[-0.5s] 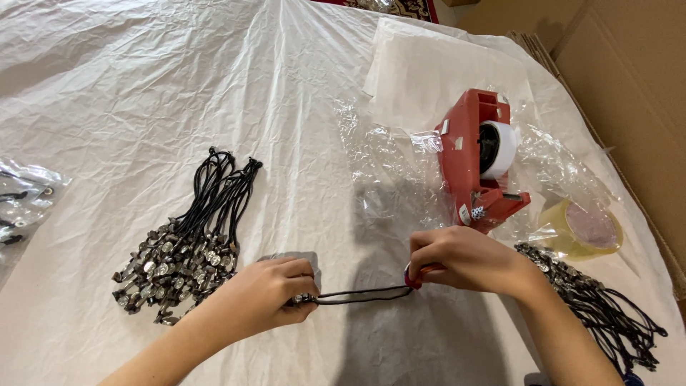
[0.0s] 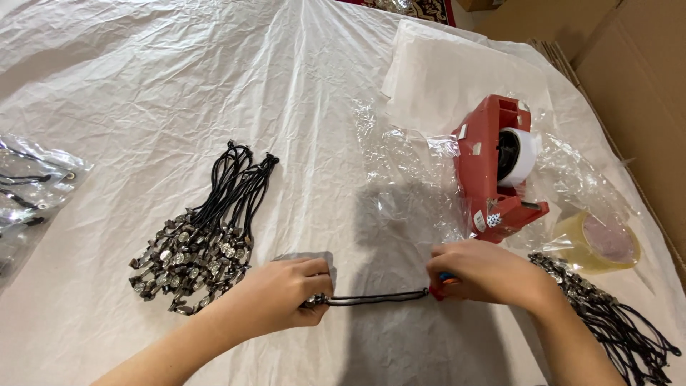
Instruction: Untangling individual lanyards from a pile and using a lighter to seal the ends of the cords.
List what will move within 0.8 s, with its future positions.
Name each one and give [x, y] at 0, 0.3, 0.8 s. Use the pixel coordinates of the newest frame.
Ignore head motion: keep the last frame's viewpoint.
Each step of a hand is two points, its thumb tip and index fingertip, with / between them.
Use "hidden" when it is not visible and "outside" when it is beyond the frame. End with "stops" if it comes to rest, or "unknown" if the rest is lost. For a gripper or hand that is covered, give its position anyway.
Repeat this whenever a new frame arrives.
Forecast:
black cord lanyard with metal clasp: [367, 299] [362, 292] [364, 275]
left hand: [320, 300]/[320, 298] [317, 294]/[319, 289] [317, 303]/[320, 282]
right hand: [438, 294]/[439, 294] [426, 290]/[431, 277] [433, 276]/[437, 261]

